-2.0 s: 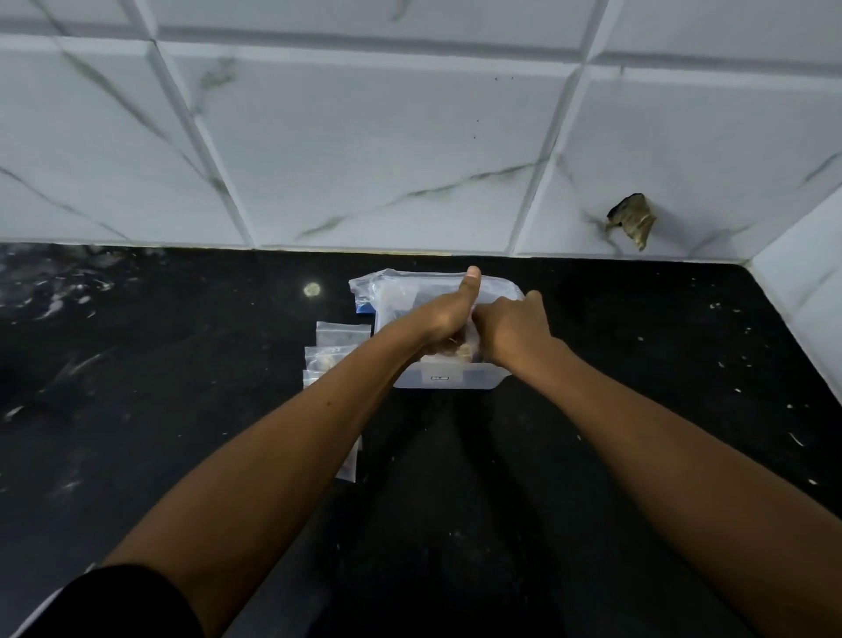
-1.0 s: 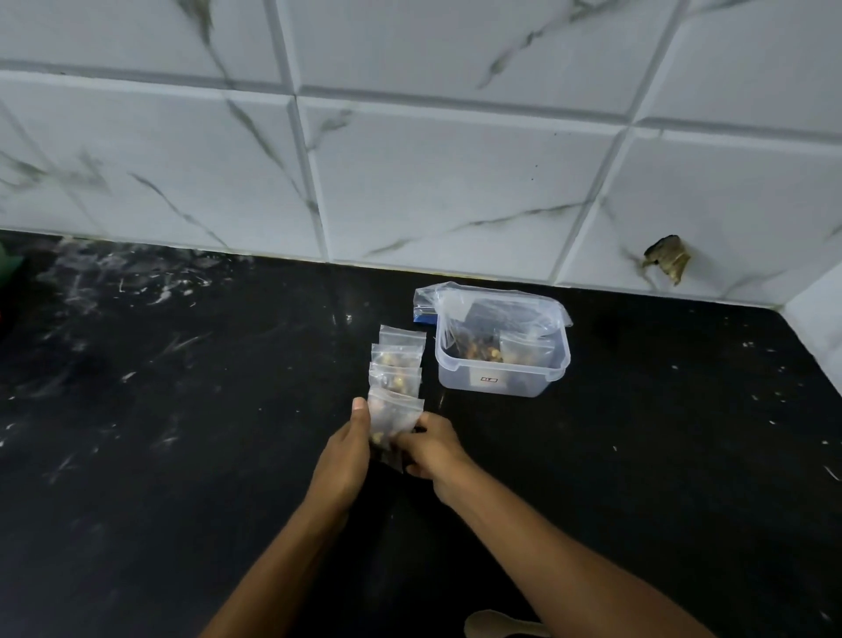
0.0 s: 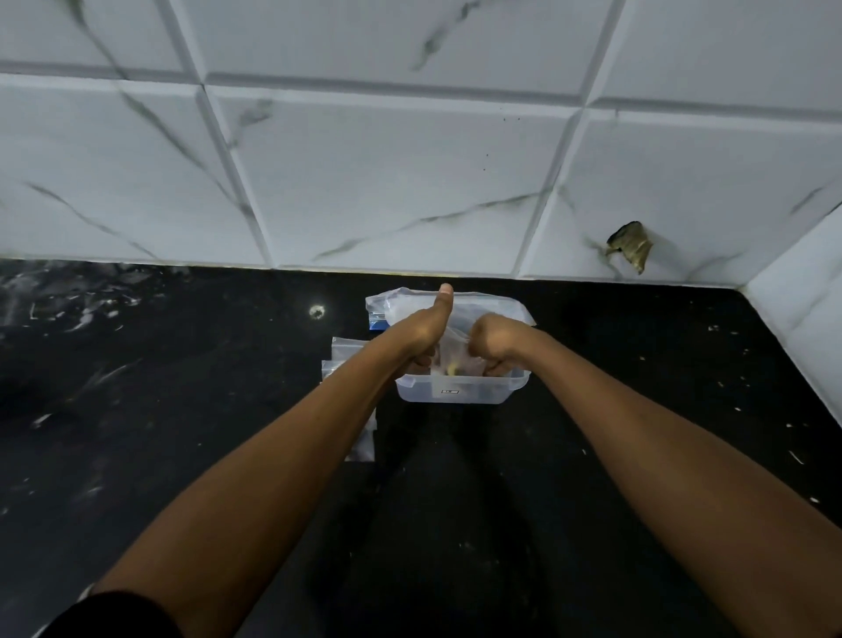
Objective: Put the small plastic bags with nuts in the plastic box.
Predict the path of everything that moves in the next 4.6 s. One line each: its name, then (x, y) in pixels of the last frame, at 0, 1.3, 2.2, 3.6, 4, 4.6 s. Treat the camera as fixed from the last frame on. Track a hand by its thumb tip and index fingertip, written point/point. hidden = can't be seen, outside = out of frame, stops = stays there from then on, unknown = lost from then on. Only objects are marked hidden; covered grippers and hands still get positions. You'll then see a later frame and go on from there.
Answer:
small bag of nuts: (358, 434) (337, 433) (387, 383) (431, 363) stops
small bag of nuts: (333, 371) (333, 371) (333, 371) (333, 371) (345, 390) (327, 413)
left hand: (450, 282)/(439, 333) (292, 407)/(322, 423) (339, 338)/(396, 343) (293, 310)/(337, 352) (305, 368)/(334, 393) (282, 376)/(340, 395)
right hand: (472, 355)/(468, 358) (356, 426)/(378, 411) (381, 337)/(387, 334) (380, 346)/(370, 331) (345, 413)/(358, 396) (316, 404)/(324, 384)

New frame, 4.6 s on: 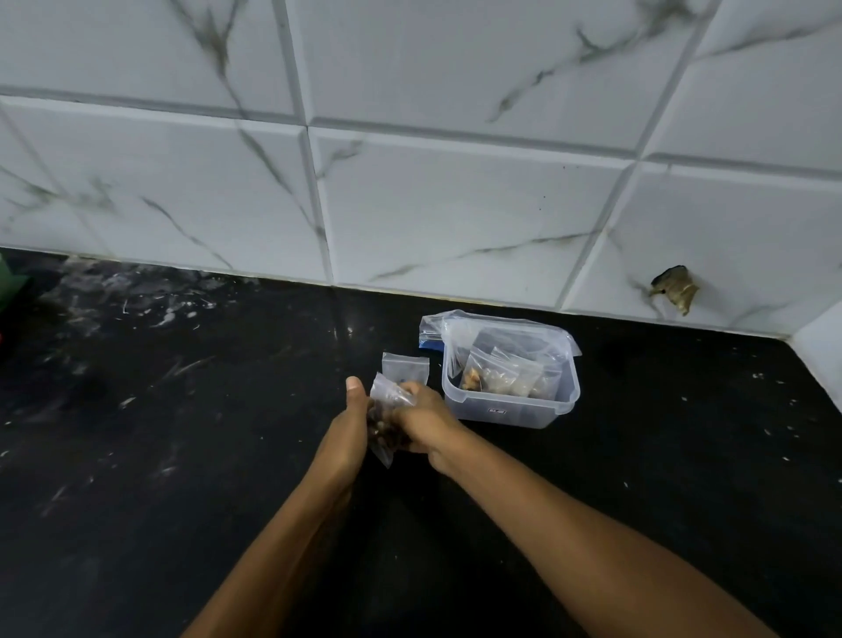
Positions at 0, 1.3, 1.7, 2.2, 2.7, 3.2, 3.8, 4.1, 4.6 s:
small bag of nuts: (387, 417) (480, 375) (478, 374) (476, 374) (476, 374) hidden hidden hidden hidden
small bag of nuts: (405, 371) (405, 371) (405, 371) (399, 373) (386, 382) (537, 312) (547, 380) (537, 386) (529, 381)
left hand: (353, 378)/(400, 401) (461, 291)/(459, 332) (357, 305)/(372, 337) (368, 339)/(408, 377) (347, 353)/(393, 379) (497, 267)/(548, 305) (531, 304)/(525, 351) (539, 305)/(527, 350) (535, 303)/(510, 341)
right hand: (377, 408)/(382, 392) (472, 360)/(467, 371) (434, 326)/(420, 326) (407, 366)/(426, 365) (377, 387)/(388, 380) (534, 293)/(515, 292) (542, 363)/(537, 374) (534, 378)/(529, 368) (530, 376)/(527, 363)

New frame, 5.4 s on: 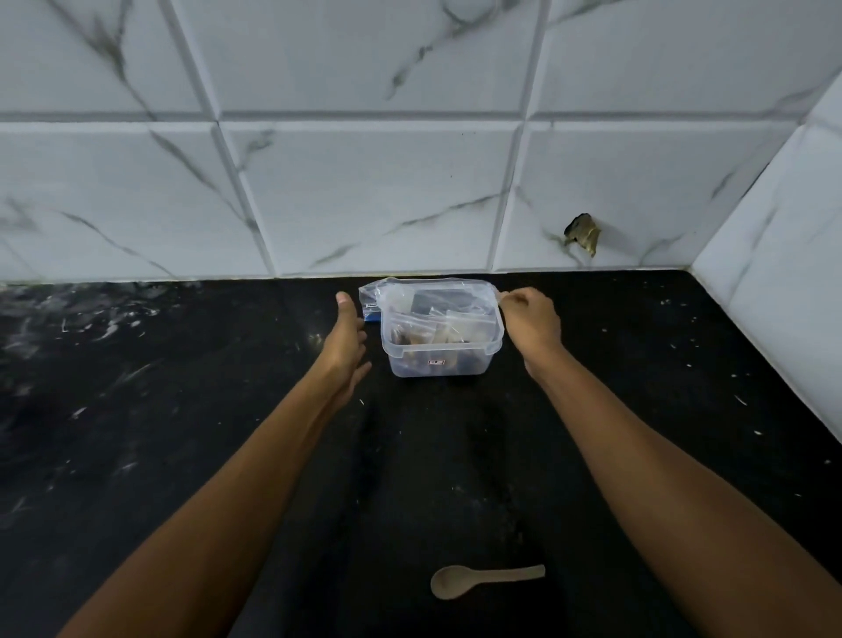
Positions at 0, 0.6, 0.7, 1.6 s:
clear plastic box: (441, 334) (440, 333) (438, 327) (416, 282)
left hand: (345, 293)/(364, 320) (362, 311)/(401, 323) (361, 306)/(399, 316) (344, 257)/(383, 271)
right hand: (506, 295)/(501, 301) (505, 317)/(484, 323) (503, 310)/(480, 315) (470, 257)/(453, 267)

